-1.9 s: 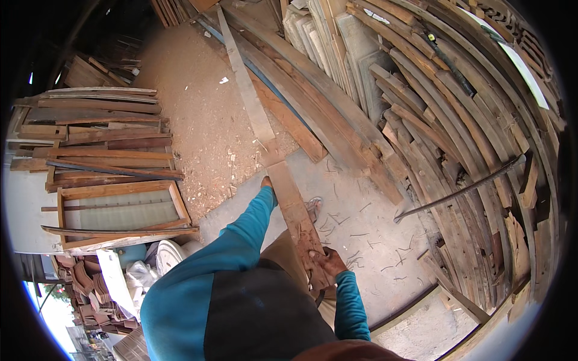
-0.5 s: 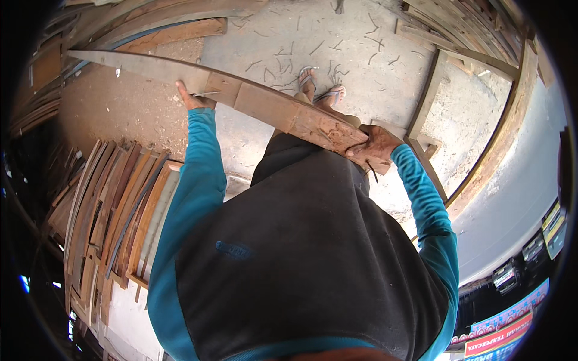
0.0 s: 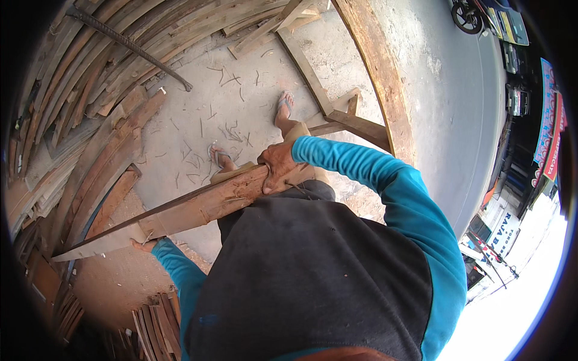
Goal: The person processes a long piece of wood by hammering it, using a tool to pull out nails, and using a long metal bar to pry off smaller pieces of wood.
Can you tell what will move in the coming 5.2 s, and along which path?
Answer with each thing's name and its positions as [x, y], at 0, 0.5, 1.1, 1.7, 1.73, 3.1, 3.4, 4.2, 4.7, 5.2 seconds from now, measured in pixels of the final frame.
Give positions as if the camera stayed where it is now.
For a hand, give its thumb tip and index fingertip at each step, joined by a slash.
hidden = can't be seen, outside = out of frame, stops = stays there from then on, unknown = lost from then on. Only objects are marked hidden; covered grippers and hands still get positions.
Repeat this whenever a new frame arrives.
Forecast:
long wooden beam with nails: [158, 224] [174, 196] [240, 141] [226, 138] [225, 136] [198, 116] [178, 136] stops
claw hammer with black grip: [27, 102] [27, 102] [27, 102] [27, 102] [27, 102] [27, 102] [27, 102] [38, 95] [29, 140] [38, 170]
left hand: [130, 240]/[131, 229] [150, 204]/[155, 187] [260, 98]/[254, 92] [262, 107]/[265, 111] [262, 106]/[265, 112] [159, 127]/[155, 118] [70, 108]/[70, 102] [38, 90]/[45, 92] [33, 129]/[39, 124] [49, 159]/[54, 162]
right hand: [270, 194]/[268, 170] [369, 117]/[351, 99] [422, 67]/[409, 55] [462, 26]/[462, 13] [465, 30]/[464, 14] [253, 117]/[257, 94] [246, 110]/[254, 83] [240, 104]/[259, 88] [229, 114]/[249, 98] [219, 124]/[241, 109]

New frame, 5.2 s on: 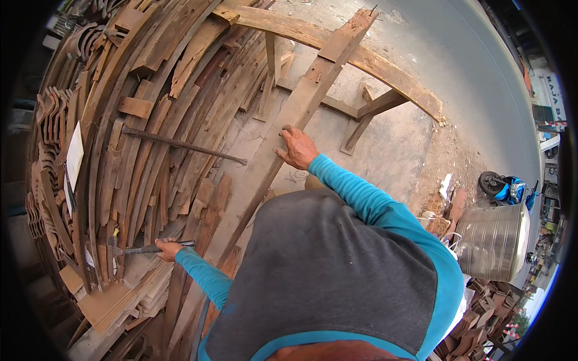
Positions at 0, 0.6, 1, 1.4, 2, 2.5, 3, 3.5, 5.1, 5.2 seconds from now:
claw hammer with black grip: [144, 249] [383, 133] [410, 152] [315, 160] [234, 228] [241, 221] [247, 221] [241, 217] [227, 222] [229, 220]
small yellow and black hand tool: [105, 230] [105, 230] [105, 230] [105, 230] [105, 230] [183, 255] [188, 247] [161, 257] [111, 224] [114, 219]
left hand: [154, 240]/[159, 243] [362, 160]/[350, 153] [339, 175]/[330, 171] [288, 223]/[283, 219] [191, 255]/[192, 257] [200, 246]/[195, 250] [207, 245]/[200, 251] [205, 252]/[202, 250] [103, 236]/[106, 233] [107, 229]/[109, 228]
right hand: [278, 150]/[285, 134] [368, 123]/[357, 125] [413, 131]/[408, 132] [313, 150]/[322, 152] [252, 221]/[267, 213] [245, 214]/[269, 216] [248, 219]/[268, 228] [256, 218]/[275, 219] [238, 223]/[254, 217] [241, 222]/[258, 217]

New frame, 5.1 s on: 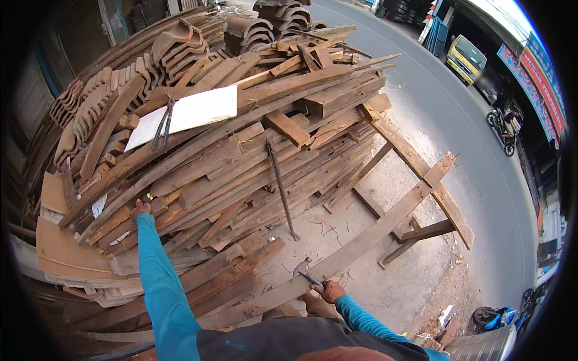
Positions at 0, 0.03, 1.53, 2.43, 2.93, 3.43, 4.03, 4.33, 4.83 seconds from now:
long wooden beam with nails: [280, 295] [280, 295] [366, 253] [385, 220] [390, 223] [417, 211] [415, 210] [419, 208] [428, 189]
claw hammer with black grip: [312, 280] [315, 279] [396, 295] [461, 230] [451, 237] [454, 237] [446, 240] [456, 229] [503, 157]
left hand: [134, 198]/[136, 198] [142, 197]/[144, 198] [363, 270]/[362, 267] [388, 226]/[386, 203] [395, 227]/[390, 202] [429, 190]/[425, 169] [433, 192]/[424, 171] [435, 189]/[427, 170] [437, 191]/[430, 173]
right hand: [309, 287]/[320, 289] [313, 287]/[323, 290] [393, 302]/[391, 305] [459, 233]/[456, 237] [453, 232]/[448, 236] [453, 236]/[448, 239] [446, 243]/[442, 250] [457, 230]/[453, 241] [498, 156]/[493, 159]

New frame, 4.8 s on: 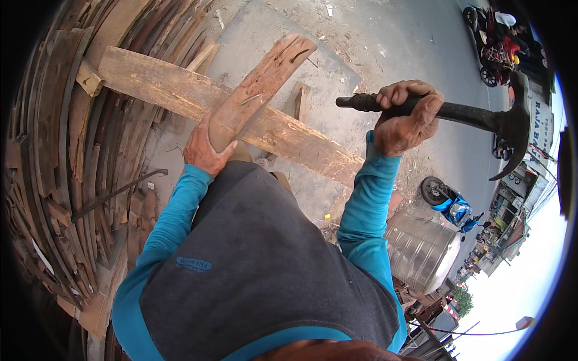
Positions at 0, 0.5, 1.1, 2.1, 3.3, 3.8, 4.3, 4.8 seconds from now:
claw hammer with black grip: [456, 113] [292, 89] [338, 118] [331, 105] [367, 94] [347, 100] [321, 107] [401, 83]
right hand: [434, 102]/[410, 89] [302, 113]/[314, 108] [336, 125]/[339, 134] [332, 116]/[330, 121] [361, 101]/[358, 110] [340, 106]/[341, 114] [326, 117]/[327, 121] [375, 95]/[372, 101]

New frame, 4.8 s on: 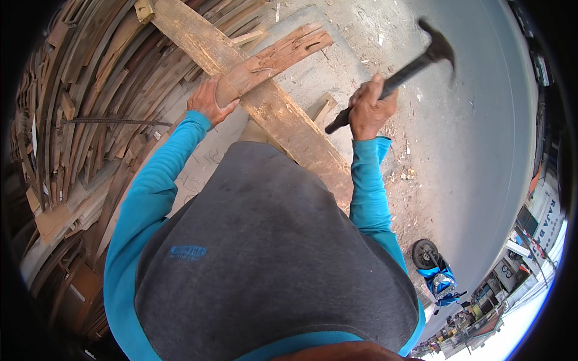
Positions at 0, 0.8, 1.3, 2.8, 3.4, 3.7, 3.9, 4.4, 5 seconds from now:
long wooden beam with nails: [228, 90] [227, 89] [226, 86] [229, 88] [219, 86] [219, 81] [227, 79] [229, 74] [226, 82]
claw hammer with black grip: [400, 79] [333, 114] [331, 88] [321, 99] [302, 71] [301, 65] [302, 67] [292, 74] [281, 96]
left hand: [233, 101]/[218, 73] [232, 97]/[215, 70] [232, 97]/[215, 71] [233, 103]/[214, 77] [224, 97]/[210, 72] [228, 92]/[216, 67] [239, 85]/[228, 60] [248, 75]/[237, 50] [230, 96]/[211, 74]
right hand: [369, 83]/[367, 92] [328, 112]/[326, 123] [328, 96]/[327, 104] [311, 104]/[316, 108] [298, 83]/[304, 86] [295, 83]/[301, 86] [295, 83]/[301, 87] [286, 90]/[296, 93] [277, 122]/[287, 114]

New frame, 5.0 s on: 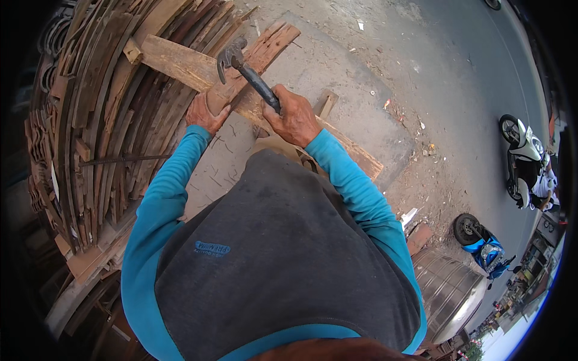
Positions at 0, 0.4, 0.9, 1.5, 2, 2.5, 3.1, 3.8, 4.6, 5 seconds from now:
long wooden beam with nails: [219, 97] [221, 99] [192, 158] [181, 179] [180, 173] [171, 175] [221, 120] [193, 139] [191, 160] [189, 161]
claw hammer with black grip: [262, 88] [174, 139] [173, 125] [179, 123] [184, 121] [183, 110] [255, 61] [292, 77] stops
left hand: [226, 109]/[205, 94] [235, 116]/[219, 98] [242, 122]/[229, 105] [240, 123]/[228, 108] [238, 127]/[223, 111] [228, 137]/[214, 121] [231, 129]/[213, 113] [231, 112]/[209, 95] [225, 119]/[202, 106] [226, 119]/[204, 107]
right hand: [266, 112]/[273, 103] [178, 143]/[173, 132] [172, 126]/[172, 122] [181, 124]/[176, 114] [184, 122]/[183, 119] [185, 114]/[175, 102] [228, 62]/[232, 55] [280, 96]/[290, 101] [286, 99]/[306, 101] [294, 98]/[312, 98]

